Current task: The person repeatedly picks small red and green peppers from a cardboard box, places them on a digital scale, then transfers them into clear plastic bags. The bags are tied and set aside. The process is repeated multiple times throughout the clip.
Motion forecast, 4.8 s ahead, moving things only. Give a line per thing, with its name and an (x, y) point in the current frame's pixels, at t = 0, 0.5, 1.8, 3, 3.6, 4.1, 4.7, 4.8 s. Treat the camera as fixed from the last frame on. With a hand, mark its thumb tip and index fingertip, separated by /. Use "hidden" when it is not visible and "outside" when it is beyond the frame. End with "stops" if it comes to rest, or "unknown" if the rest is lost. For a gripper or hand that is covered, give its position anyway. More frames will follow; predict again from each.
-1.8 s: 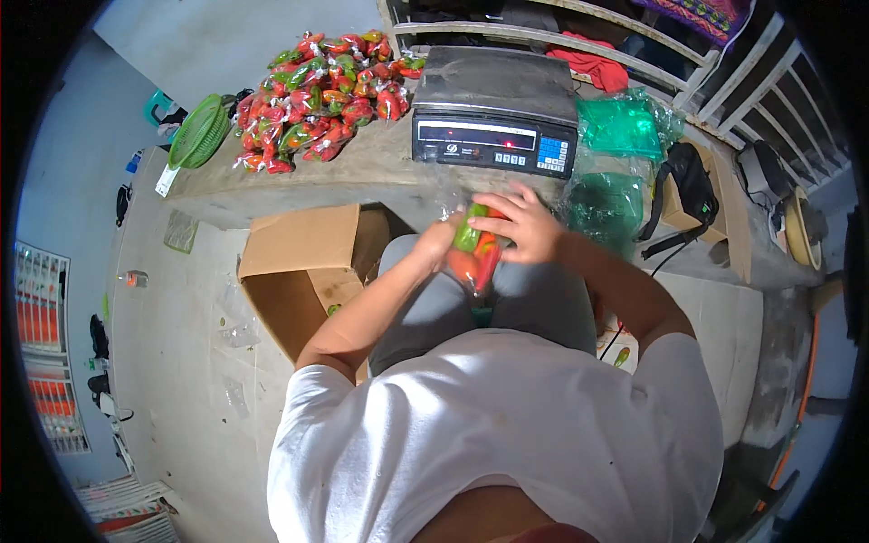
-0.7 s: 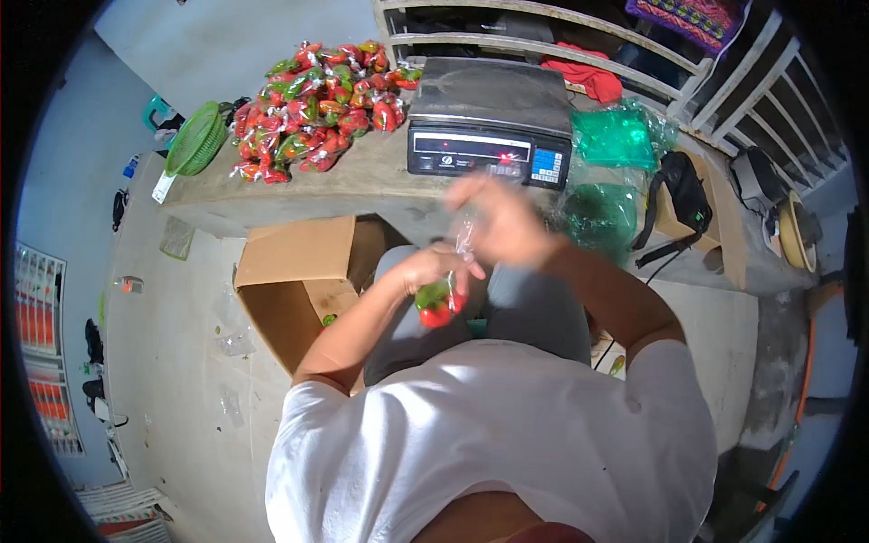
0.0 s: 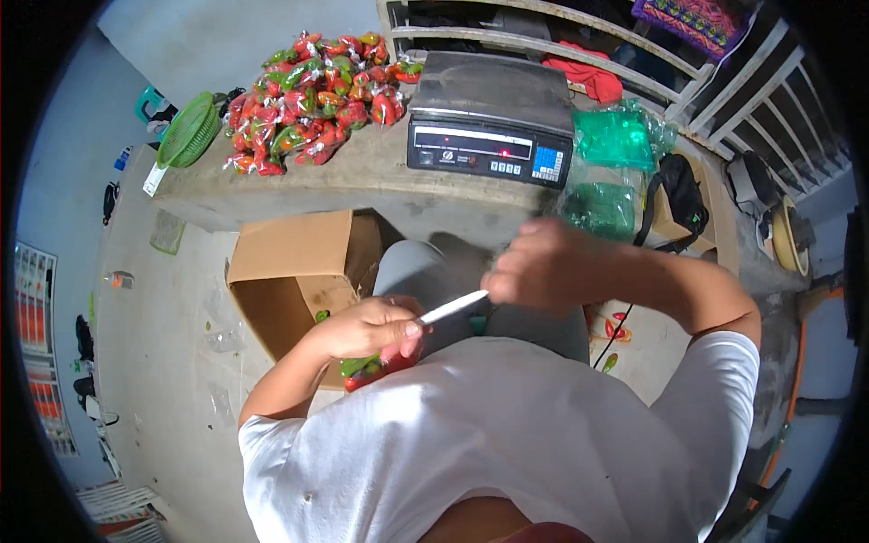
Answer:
clear plastic bag of red and green peppers: (377, 360) (402, 328) (465, 177) (513, 179) (492, 180) (491, 144) (468, 241) (470, 225)
left hand: (417, 320)/(402, 352) (433, 290)/(440, 303) (469, 173)/(467, 175) (473, 175)/(477, 174) (454, 189)/(457, 190) (464, 167)/(466, 167) (463, 224)/(465, 222) (460, 208)/(462, 205)
right hand: (515, 285)/(508, 282) (503, 287)/(507, 298) (491, 167)/(480, 189) (499, 242)/(484, 250) (486, 238)/(481, 260) (487, 195)/(471, 207) (469, 205)/(472, 204) (470, 198)/(475, 200)

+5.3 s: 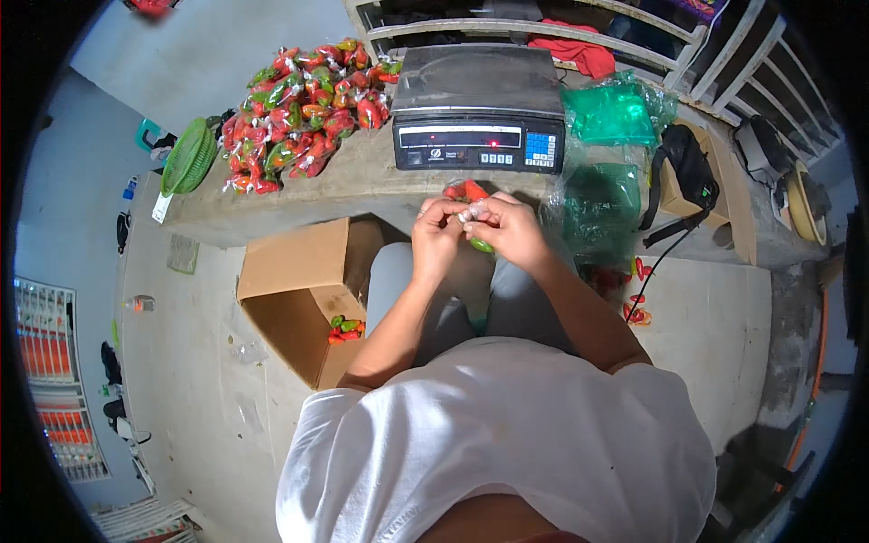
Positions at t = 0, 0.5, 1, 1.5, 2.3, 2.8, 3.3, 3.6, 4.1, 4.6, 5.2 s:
clear plastic bag of red and green peppers: (472, 214) (415, 254) (405, 264) (404, 265) (396, 271) (388, 254) (391, 257) (399, 260) (409, 257) (424, 241) (349, 56)
left hand: (460, 214)/(464, 209) (414, 262)/(414, 260) (405, 266)/(395, 260) (409, 268)/(405, 270) (386, 249)/(390, 255) (389, 247)/(395, 247) (393, 260)/(385, 251) (406, 266)/(397, 255) (413, 264)/(399, 252) (416, 259)/(413, 220) (361, 73)/(358, 52)
right hand: (468, 226)/(469, 215) (425, 268)/(421, 258) (414, 263)/(414, 257) (412, 267)/(412, 260) (397, 255)/(396, 250) (397, 252)/(401, 249) (403, 258)/(403, 253) (406, 248)/(407, 245) (407, 244)/(409, 243) (419, 208)/(418, 217) (421, 262)/(423, 255)

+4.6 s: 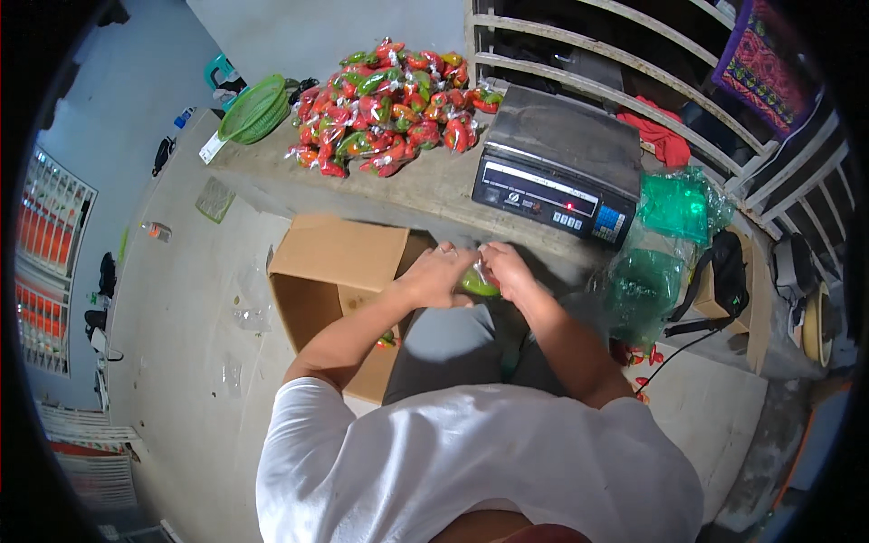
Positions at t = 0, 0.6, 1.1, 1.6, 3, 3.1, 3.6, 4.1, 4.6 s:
clear plastic bag of red and green peppers: (478, 278) (453, 72) hidden hidden hidden hidden hidden hidden hidden
handful of loose red and green peppers: (357, 331) (357, 331) (357, 331) (357, 331) hidden hidden (353, 348) (515, 150) (582, 139)
left hand: (467, 293)/(476, 256) (459, 93)/(462, 70) (388, 198)/(383, 173) (379, 405)/(371, 400) (379, 318)/(381, 324) (375, 318)/(378, 324) (341, 341)/(360, 342) (521, 159)/(519, 135) (576, 156)/(594, 128)
right hand: (481, 245)/(477, 253) (466, 295)/(468, 289) (472, 289)/(475, 290) (542, 294)/(543, 281) (646, 267)/(658, 267) (633, 295)/(646, 294) (549, 302)/(549, 283) (474, 302)/(470, 295) (464, 302)/(460, 295)

